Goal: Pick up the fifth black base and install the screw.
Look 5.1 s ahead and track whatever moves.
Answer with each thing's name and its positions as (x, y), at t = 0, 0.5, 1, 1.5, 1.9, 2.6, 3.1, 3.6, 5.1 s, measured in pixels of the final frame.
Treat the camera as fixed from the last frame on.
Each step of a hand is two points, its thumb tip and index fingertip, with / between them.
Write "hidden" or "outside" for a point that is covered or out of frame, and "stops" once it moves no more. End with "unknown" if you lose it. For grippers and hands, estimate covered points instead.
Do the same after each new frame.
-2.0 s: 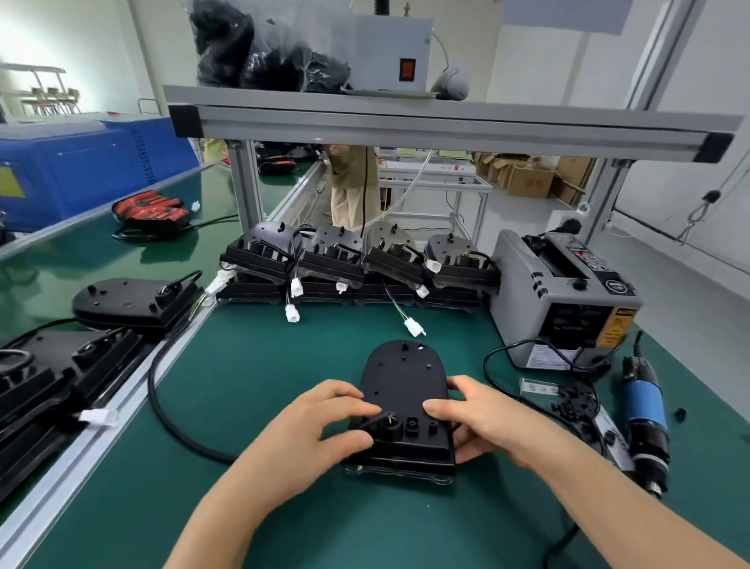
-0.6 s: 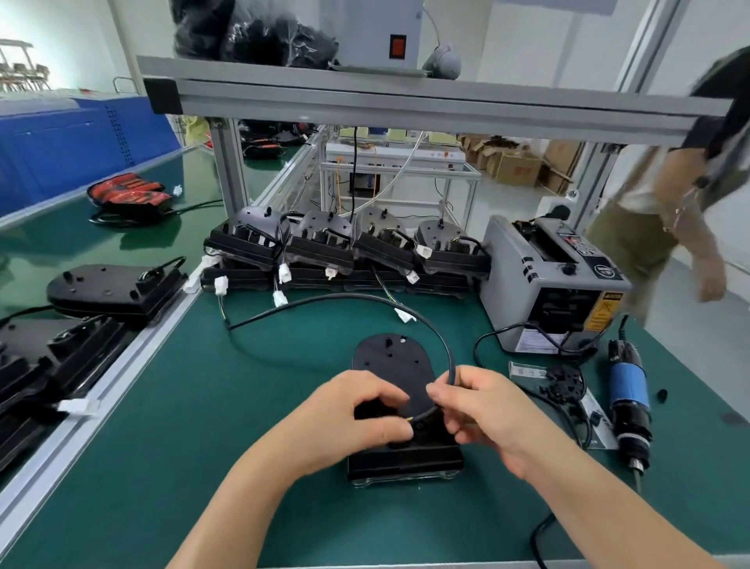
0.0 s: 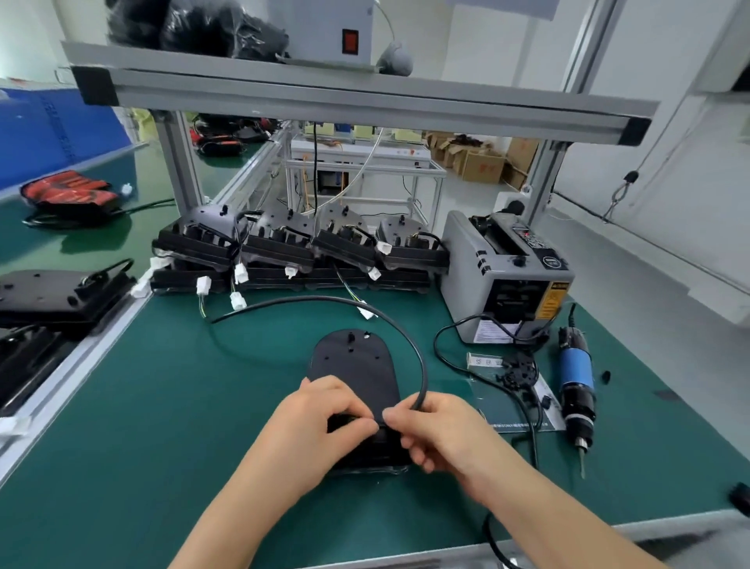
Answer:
small black cable clamp: hidden hidden hidden hidden hidden (378, 416) (382, 412) (370, 395) (383, 391)
left hand: (375, 420)/(374, 428) (367, 420)/(368, 426) (367, 421)/(367, 428) (369, 419)/(366, 428) (368, 419)/(365, 431) (362, 417)/(367, 418) (368, 416)/(369, 410) (377, 401)/(377, 397) (375, 396)/(373, 391)
right hand: (379, 413)/(388, 421) (410, 402)/(419, 416) (519, 366)/(511, 360) (531, 370)/(523, 378) (521, 368)/(517, 382) (382, 414)/(383, 411) (390, 409)/(390, 406) (473, 381)/(468, 376) (385, 401)/(387, 388)

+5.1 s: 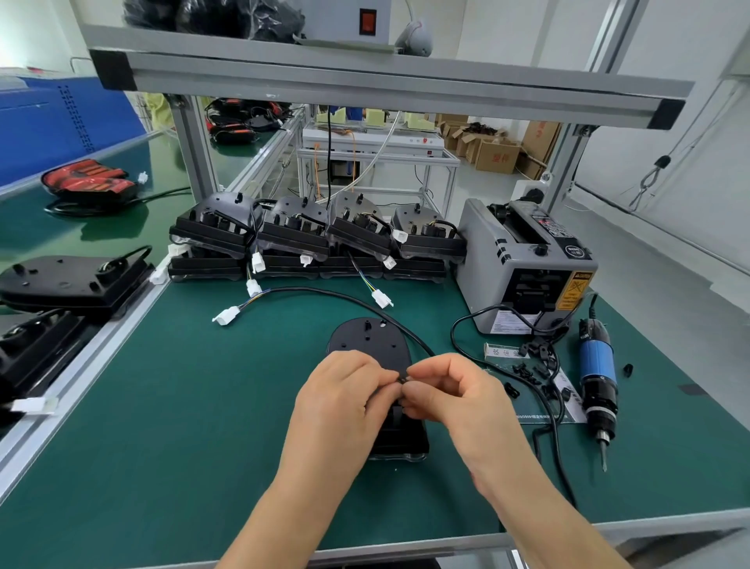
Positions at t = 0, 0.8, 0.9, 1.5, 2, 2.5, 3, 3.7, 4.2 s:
small black cable clamp: (402, 379) (420, 402) (413, 402) (395, 400) (387, 402) (390, 400) (390, 399) (386, 403) (393, 398)
left hand: (394, 384)/(391, 379) (385, 403)/(381, 395) (380, 413)/(382, 393) (384, 410)/(386, 401) (379, 405)/(391, 402) (383, 404)/(392, 404) (383, 401)/(384, 389) (382, 381)/(368, 407) (388, 390)/(384, 413)
right hand: (403, 389)/(406, 376) (417, 410)/(425, 400) (413, 406)/(418, 400) (401, 399)/(415, 399) (385, 399)/(400, 399) (395, 404)/(392, 398) (401, 392)/(405, 396) (388, 402)/(392, 400) (393, 405)/(396, 402)

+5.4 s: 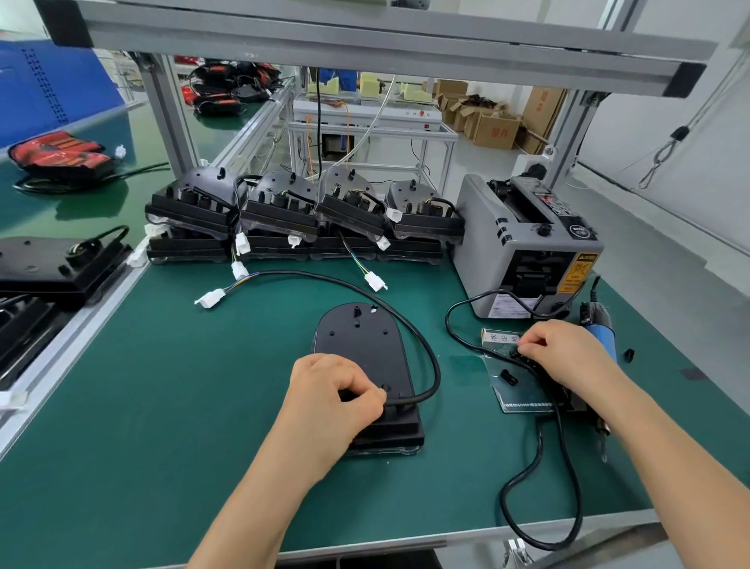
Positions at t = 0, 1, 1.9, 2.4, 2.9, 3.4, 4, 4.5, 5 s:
small black cable clamp: (389, 400) (389, 400) (378, 404) (377, 406) (377, 407) (375, 405) hidden hidden hidden
left hand: (376, 392)/(373, 412) (379, 396)/(392, 412) (358, 405)/(366, 406) (358, 405)/(371, 408) (358, 407)/(369, 409) (360, 406)/(375, 395) (382, 408)/(365, 402) (365, 414)/(365, 417) (364, 415)/(366, 415)
right hand: (528, 344)/(533, 350) (384, 383)/(397, 395) (378, 391)/(386, 396) (373, 390)/(385, 393) (371, 395)/(380, 393) (367, 393)/(381, 389) (364, 392)/(376, 387) stops

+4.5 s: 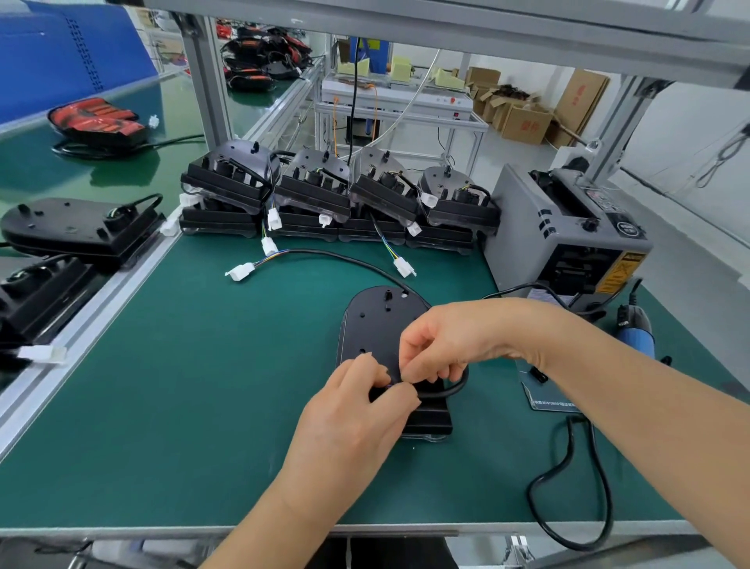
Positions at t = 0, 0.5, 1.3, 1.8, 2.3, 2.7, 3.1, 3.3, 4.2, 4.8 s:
blue and black electric screwdriver: (635, 341) (635, 341) (635, 341) (638, 368) (668, 359) (712, 298) (522, 230) (482, 231) (455, 218) (450, 215)
left hand: (396, 398)/(396, 401) (394, 398)/(396, 398) (402, 387)/(394, 395) (404, 386)/(396, 395) (405, 387)/(397, 396) (404, 387)/(394, 399) (402, 385)/(392, 399) (405, 385)/(395, 397) (398, 386)/(393, 399) (399, 385)/(392, 400)
right hand: (396, 375)/(403, 376) (398, 373)/(404, 376) (575, 329)/(603, 345) (594, 348)/(631, 335) (615, 343)/(638, 346) (687, 228)/(657, 254) (517, 159)/(510, 184) (473, 170)/(471, 188) (440, 163)/(429, 171) (427, 168)/(414, 174)

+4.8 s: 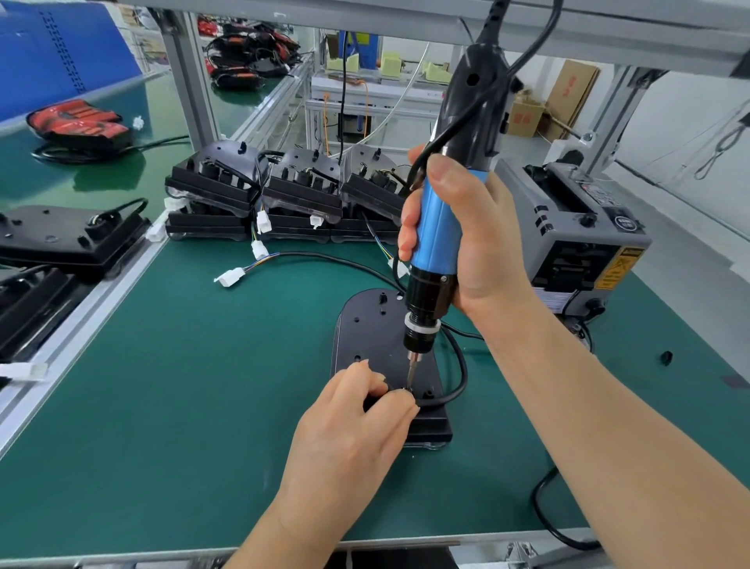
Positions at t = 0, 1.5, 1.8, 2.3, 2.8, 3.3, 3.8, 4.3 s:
blue and black electric screwdriver: (444, 221) (438, 225) (439, 226) (571, 209) (666, 304) (633, 345) (635, 357) (635, 349)
left hand: (396, 393)/(390, 409) (400, 395)/(391, 403) (400, 394)/(391, 404) (406, 397)/(404, 385) (410, 402)/(406, 391) stops
right hand: (419, 168)/(405, 173) (413, 177)/(390, 189) (408, 182)/(399, 195) (536, 137)/(541, 157) (648, 247)/(643, 281) (606, 312)/(619, 327) (600, 324)/(631, 338) (606, 259)/(601, 272)

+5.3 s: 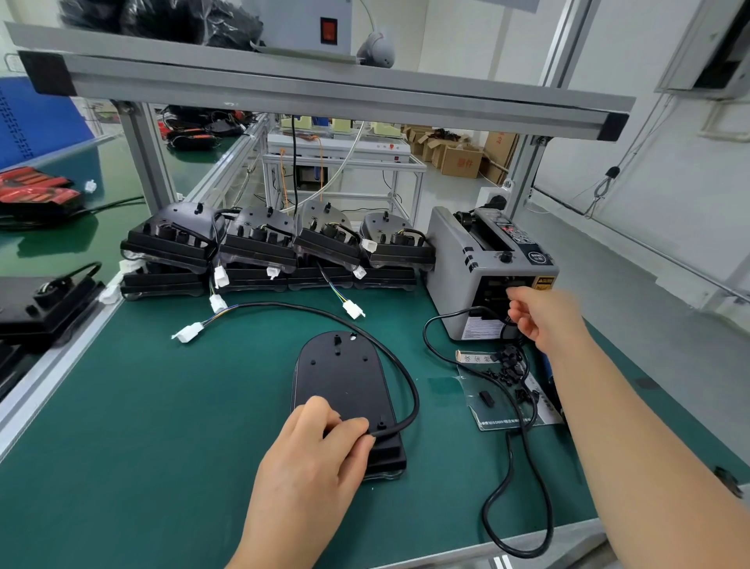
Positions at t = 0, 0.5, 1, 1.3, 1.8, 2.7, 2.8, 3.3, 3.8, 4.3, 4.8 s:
small piece of clear tape: hidden hidden (506, 296) (443, 309) (317, 395) (315, 401) (313, 401) (317, 401) stops
left hand: (362, 434)/(362, 428) (363, 433)/(362, 425) (363, 432)/(363, 426) (369, 435)/(367, 427) (295, 390)/(306, 366) (297, 398)/(303, 361) (298, 399)/(304, 361) (298, 399)/(304, 363) (299, 398)/(303, 362) (299, 399)/(303, 362) (275, 409)/(307, 377)
right hand: (506, 293)/(510, 296) (507, 293)/(510, 299) (510, 299)/(516, 306) (447, 307)/(462, 318) (319, 390)/(329, 391) (314, 390)/(321, 394) (313, 394)/(319, 396) (319, 392)/(326, 397) (317, 389)/(324, 392) (315, 387)/(320, 392) (342, 368)/(318, 374)

